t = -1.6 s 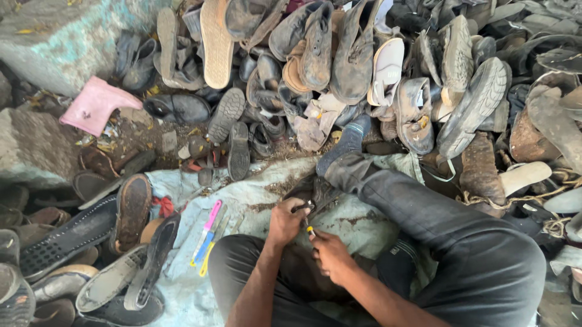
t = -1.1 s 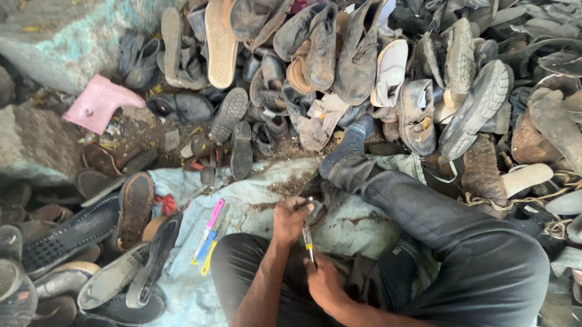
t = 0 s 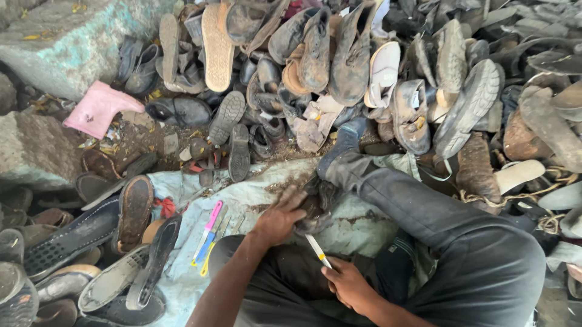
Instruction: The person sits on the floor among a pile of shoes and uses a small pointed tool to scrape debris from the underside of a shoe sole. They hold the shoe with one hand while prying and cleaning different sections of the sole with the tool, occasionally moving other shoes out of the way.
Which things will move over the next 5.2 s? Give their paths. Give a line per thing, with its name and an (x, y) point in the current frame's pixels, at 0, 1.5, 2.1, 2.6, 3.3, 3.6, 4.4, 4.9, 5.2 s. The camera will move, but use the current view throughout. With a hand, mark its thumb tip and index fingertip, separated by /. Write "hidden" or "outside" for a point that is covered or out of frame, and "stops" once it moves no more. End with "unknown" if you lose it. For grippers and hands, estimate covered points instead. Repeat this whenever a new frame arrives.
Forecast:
yellow-handled knife: (322, 256) (332, 229) (329, 234) (337, 224) (320, 220) (316, 233) (315, 240) (317, 225) (318, 263)
worn brown shoe sole: (316, 205) (305, 178) (302, 177) (285, 209) (283, 212) (286, 209) (302, 201) (311, 202) (312, 204)
dark leather shoe upper: (311, 213) (321, 194) (318, 194) (313, 194) (313, 184) (294, 186) (298, 186) (294, 188) (290, 187)
left hand: (290, 220)/(299, 213) (325, 195)/(322, 196) (311, 209)/(313, 203) (321, 211)/(321, 201) (314, 196)/(309, 196) (308, 193)/(304, 194) (310, 213)/(283, 186) (312, 201)/(293, 203) (305, 198)/(295, 210)
right hand: (323, 268)/(318, 259) (330, 241)/(332, 239) (327, 241)/(329, 234) (334, 231)/(336, 222) (320, 235)/(320, 228) (314, 242)/(314, 233) (316, 250)/(317, 242) (319, 235)/(319, 228) (317, 273)/(320, 268)

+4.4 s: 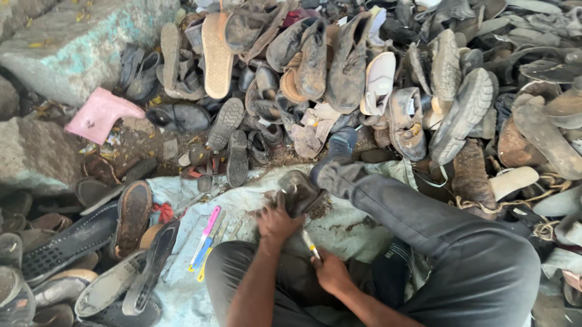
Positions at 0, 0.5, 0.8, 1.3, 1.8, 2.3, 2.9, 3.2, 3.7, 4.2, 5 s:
yellow-handled knife: (311, 246) (313, 232) (314, 269) (318, 265) (328, 263) (357, 236) (339, 264) (336, 269) (338, 263) (330, 255) (341, 253)
worn brown shoe sole: (298, 207) (308, 209) (306, 210) (306, 210) (311, 208) (314, 199) (313, 200) (317, 201) (323, 201) stops
dark leather shoe upper: (295, 193) (290, 194) (286, 193) (287, 192) (301, 190) (301, 186) (298, 193) (300, 198) (297, 201) (299, 203) (289, 204)
left hand: (307, 219)/(280, 192) (308, 208)/(289, 209) (301, 205)/(291, 216) (303, 201)/(295, 216) (318, 215)/(294, 198) (320, 202)/(298, 198) (315, 205)/(309, 219) (313, 203)/(310, 210) (303, 204)/(307, 199) (296, 202)/(305, 202) (304, 192)/(289, 186)
right hand: (313, 257)/(313, 249) (315, 242)/(316, 235) (313, 279)/(316, 275) (318, 277)/(317, 278) (327, 277)/(327, 264) (362, 249)/(361, 241) (340, 272)/(339, 263) (338, 279)/(338, 266) (334, 275)/(338, 262) (327, 265)/(332, 254) (344, 267)/(344, 246)

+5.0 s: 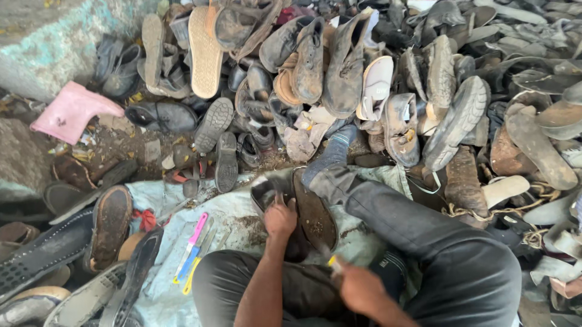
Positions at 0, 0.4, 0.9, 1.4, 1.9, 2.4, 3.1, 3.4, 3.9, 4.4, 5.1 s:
yellow-handled knife: (331, 260) (299, 203) (303, 215) (308, 238) (346, 246) (326, 242) (319, 247) (325, 235) (333, 226) (438, 141) (479, 143)
worn brown shoe sole: (315, 212) (312, 211) (312, 211) (312, 211) (312, 211) (312, 211) (312, 211) (312, 211) (308, 211) (296, 217) hidden
dark leather shoe upper: (277, 209) (272, 213) (271, 217) (269, 222) (245, 217) (259, 206) (359, 139) hidden hidden hidden hidden
dusty black shoe with grey treaded sole: (457, 123) (457, 123) (457, 123) (457, 123) (457, 123) (457, 123) (457, 123) (457, 123) (457, 123) (456, 119) (473, 126)
left hand: (294, 197)/(278, 190) (289, 202)/(281, 202) (287, 206)/(281, 207) (274, 207)/(266, 209) (250, 202)/(240, 202) (313, 213)/(293, 180) (381, 159)/(366, 127) (440, 192)/(469, 173) (305, 215)/(297, 224) (284, 224)/(271, 222) (120, 255)/(117, 253)
right hand: (334, 274)/(335, 252) (301, 209)/(300, 196) (310, 227)/(309, 213) (319, 248)/(313, 237) (349, 259)/(347, 249) (332, 252)/(329, 241) (325, 255)/(321, 242) (331, 244)/(331, 230) (332, 241)/(334, 224) (415, 144)/(445, 152) (455, 138)/(476, 148)

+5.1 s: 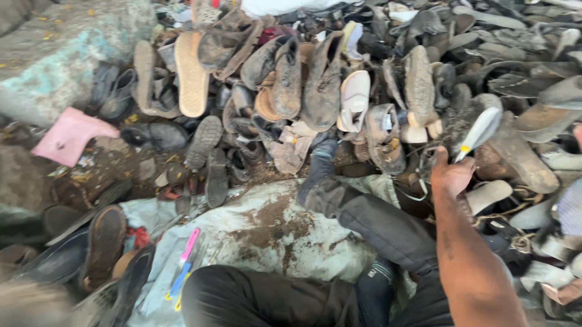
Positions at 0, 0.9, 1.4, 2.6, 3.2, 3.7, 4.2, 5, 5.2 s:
yellow-handled knife: (467, 148) (308, 231) (322, 251) (330, 241) (314, 231) (325, 250) (324, 253) (316, 260) (307, 257)
dusty black shoe with grey treaded sole: (457, 132) (270, 226) (279, 215) (297, 217) (296, 220) stops
left hand: (116, 273)/(114, 271) (274, 230)/(272, 231) (275, 228)/(272, 221) (306, 231)/(296, 216) (303, 234)/(300, 226) (306, 238)/(305, 233) (304, 237)/(302, 233) (298, 230)/(296, 225) (296, 229)/(294, 225)
right hand: (443, 144)/(465, 153) (298, 241)/(305, 243) (324, 260)/(321, 262) (331, 257)/(339, 245) (317, 243)/(319, 232) (330, 264)/(333, 248) (329, 269)/(329, 251) (317, 263)/(314, 261) (306, 263)/(302, 267)

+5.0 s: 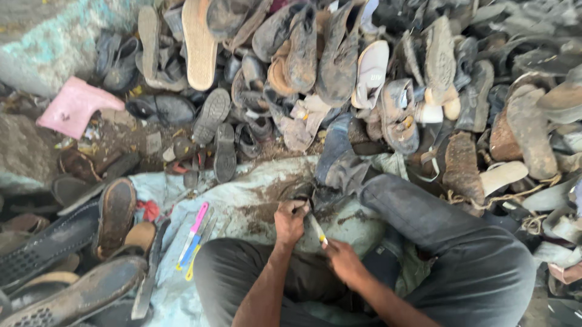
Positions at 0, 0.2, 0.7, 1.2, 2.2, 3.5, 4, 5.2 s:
yellow-handled knife: (322, 237) (313, 235) (304, 248) (320, 253) (341, 236) (332, 229) (329, 238) (316, 239)
dusty black shoe with grey treaded sole: (309, 198) (309, 198) (309, 198) (310, 199) (311, 191) (312, 186) (311, 184) (315, 188)
left hand: (305, 208)/(303, 203) (303, 207)/(302, 203) (301, 202)/(301, 198) (298, 211)/(311, 196) (297, 223)/(306, 214) (331, 212)/(319, 211) (331, 210)/(318, 212) (326, 187)/(320, 195)
right hand: (323, 241)/(320, 238) (313, 240)/(309, 244) (299, 251)/(295, 254) (323, 264)/(317, 267) (341, 245)/(337, 249) (330, 234)/(331, 241) (328, 246)/(327, 246) (313, 244)/(308, 250)

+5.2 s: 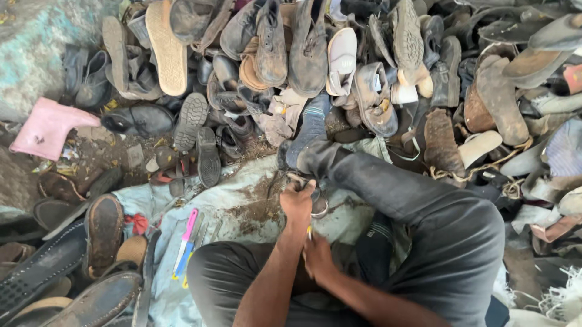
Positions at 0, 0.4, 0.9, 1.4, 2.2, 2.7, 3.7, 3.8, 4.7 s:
yellow-handled knife: (309, 232) (311, 231) (314, 230) (319, 213) (304, 218) (297, 228) (310, 229) (316, 222) (318, 235)
dusty black shoe with grey treaded sole: (302, 182) (302, 180) (312, 189) (276, 204) (278, 205) (276, 202) (281, 190) (283, 186) (282, 191)
left hand: (312, 180)/(307, 188) (311, 169)/(307, 166) (297, 202)/(301, 197) (307, 194)/(299, 191) (296, 190)/(292, 192) (289, 189)/(286, 191) (295, 188)/(274, 180) (299, 180)/(276, 176) (294, 182)/(278, 187)
right hand: (306, 237)/(303, 243) (291, 222)/(287, 214) (314, 237)/(311, 243) (317, 218)/(317, 221) (305, 229)/(307, 229) (299, 237)/(299, 236) (313, 237)/(314, 233) (317, 231)/(320, 226) (319, 239)/(322, 246)

